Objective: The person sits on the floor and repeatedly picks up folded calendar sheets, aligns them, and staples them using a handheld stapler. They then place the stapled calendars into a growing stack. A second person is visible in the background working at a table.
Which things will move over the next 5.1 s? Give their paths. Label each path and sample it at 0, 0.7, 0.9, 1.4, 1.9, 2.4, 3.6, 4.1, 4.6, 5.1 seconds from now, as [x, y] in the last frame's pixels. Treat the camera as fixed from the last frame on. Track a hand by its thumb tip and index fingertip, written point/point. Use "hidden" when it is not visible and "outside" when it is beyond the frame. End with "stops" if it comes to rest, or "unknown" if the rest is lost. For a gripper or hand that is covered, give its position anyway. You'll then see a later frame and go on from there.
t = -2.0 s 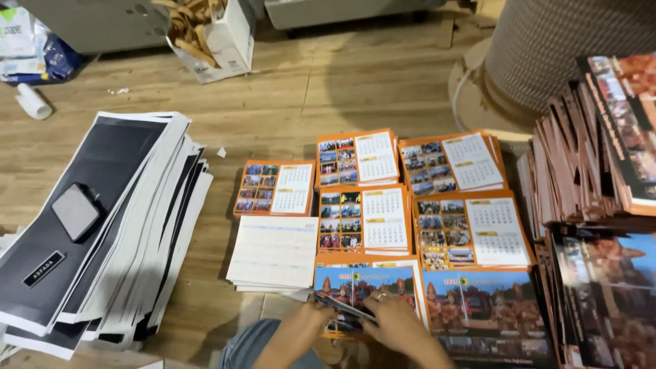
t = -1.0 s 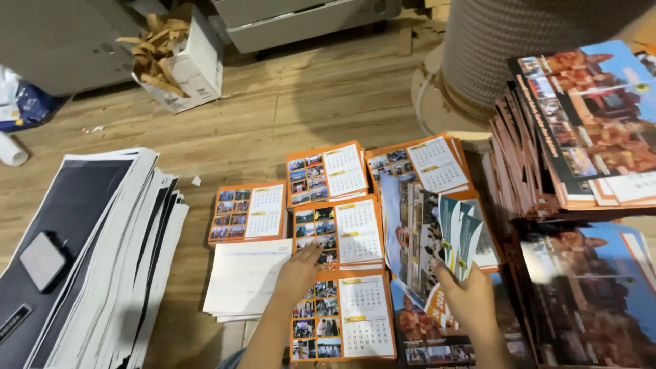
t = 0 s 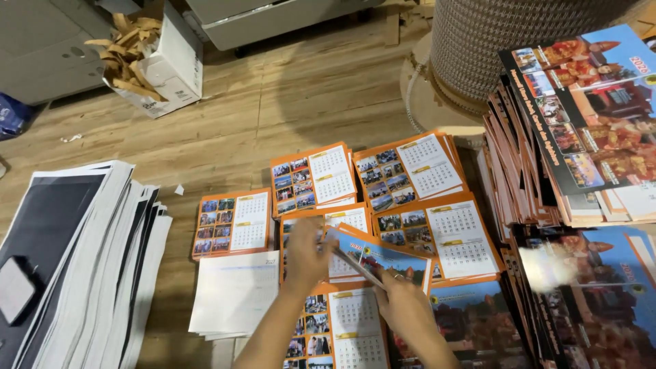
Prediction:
bunch of calendar sheets with blue cover: [371, 262] [372, 258] [374, 255] [362, 259] [363, 262] [364, 262] [344, 313] [346, 314] [343, 313] [351, 278]
white year planner sheet: [235, 292] [235, 292] [235, 292] [235, 292] [235, 292] [235, 292] [235, 292] [237, 295] [237, 295] [311, 342]
left hand: [337, 233]/[335, 229] [291, 210]/[295, 206] [296, 207]/[300, 208] [336, 282]/[347, 283] [272, 242]/[254, 241] [261, 242]/[260, 245] [297, 338]/[284, 328] [253, 334]/[263, 321] [261, 326]/[255, 330] outside/[351, 365]
right hand: [379, 291]/[377, 270] [378, 289]/[381, 281] [385, 284]/[385, 270] [374, 303]/[367, 279] [384, 298]/[372, 280] [382, 298]/[371, 279] [357, 343]/[344, 337] [342, 348]/[349, 335] [341, 348]/[347, 331] [361, 318]/[363, 305]

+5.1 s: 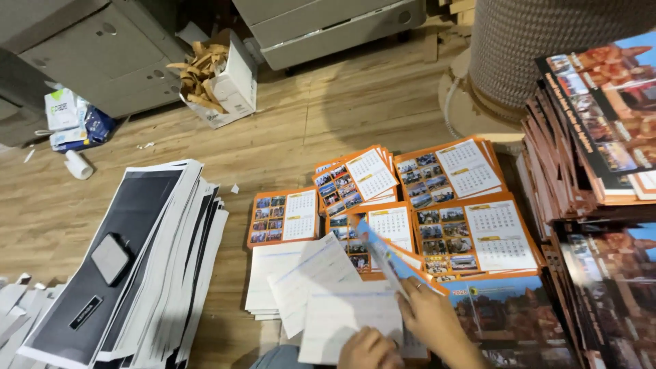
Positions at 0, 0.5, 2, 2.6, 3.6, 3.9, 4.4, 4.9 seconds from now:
bunch of calendar sheets with blue cover: [390, 261] [377, 312] [371, 306] [445, 310] [530, 368] outside outside outside
white year planner sheet: [351, 320] [349, 349] hidden hidden hidden hidden hidden hidden
white year planner sheet: [311, 279] [311, 279] [311, 279] [314, 275] [305, 266] [280, 270] [275, 270] [275, 274]
left hand: [389, 348]/[388, 343] [302, 308]/[310, 316] [333, 316]/[307, 291] [304, 303]/[304, 307] [278, 303]/[274, 297] [256, 312]/[262, 310] [275, 298]/[260, 292] outside/[462, 333]
right hand: [398, 297]/[400, 286] [391, 338]/[366, 323] [421, 303]/[416, 284] [484, 298]/[485, 271] outside outside outside [572, 331]/[582, 310]

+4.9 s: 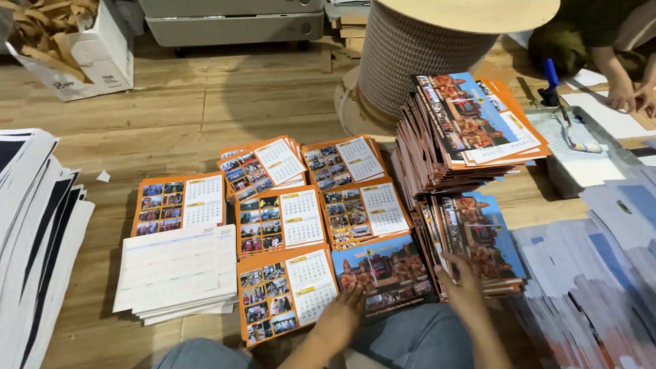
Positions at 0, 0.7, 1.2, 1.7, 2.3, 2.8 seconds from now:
blue calendar cover sheet: [383, 275] [409, 264] [408, 261] [402, 265] [390, 160] [394, 157]
left hand: [358, 324]/[367, 290] [367, 321]/[371, 311] [358, 314]/[371, 295] [354, 312]/[363, 286] [346, 243]/[335, 212] [342, 260]/[343, 237]
right hand: [439, 268]/[442, 254] [387, 312]/[369, 293] [383, 322]/[374, 294] [381, 326]/[373, 296] [388, 217]/[380, 202] [373, 224]/[368, 210]

